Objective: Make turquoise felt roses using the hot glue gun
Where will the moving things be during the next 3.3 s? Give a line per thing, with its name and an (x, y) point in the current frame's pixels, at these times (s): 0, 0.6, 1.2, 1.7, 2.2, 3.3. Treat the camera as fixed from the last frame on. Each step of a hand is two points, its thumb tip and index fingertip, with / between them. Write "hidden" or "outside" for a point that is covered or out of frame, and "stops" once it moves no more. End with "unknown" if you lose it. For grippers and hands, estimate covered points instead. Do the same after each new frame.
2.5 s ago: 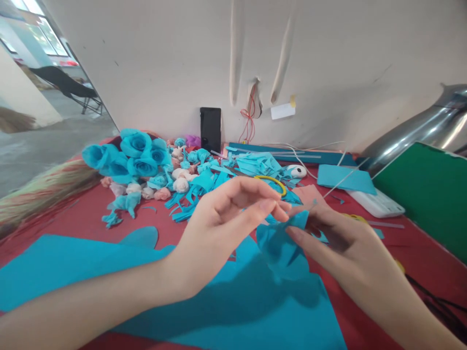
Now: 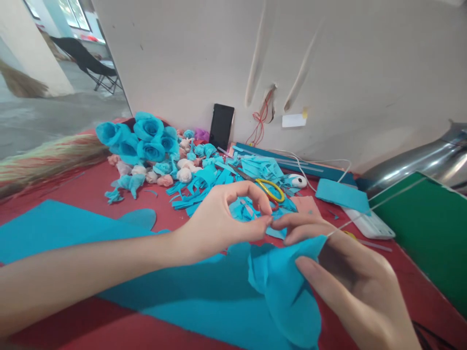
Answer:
turquoise felt rose on a wire stem: (283, 280) (285, 280) (289, 280) (296, 279) (310, 265) (288, 276)
left hand: (267, 220)/(267, 218) (263, 205)/(274, 218) (272, 216)/(280, 220) (282, 215)/(281, 215) (284, 208)/(288, 215) (272, 208)/(281, 209)
right hand: (292, 252)/(288, 252) (291, 249)/(288, 248) (293, 248)/(293, 249) (304, 255)/(298, 252) (326, 242)/(319, 236) (285, 213)/(281, 235)

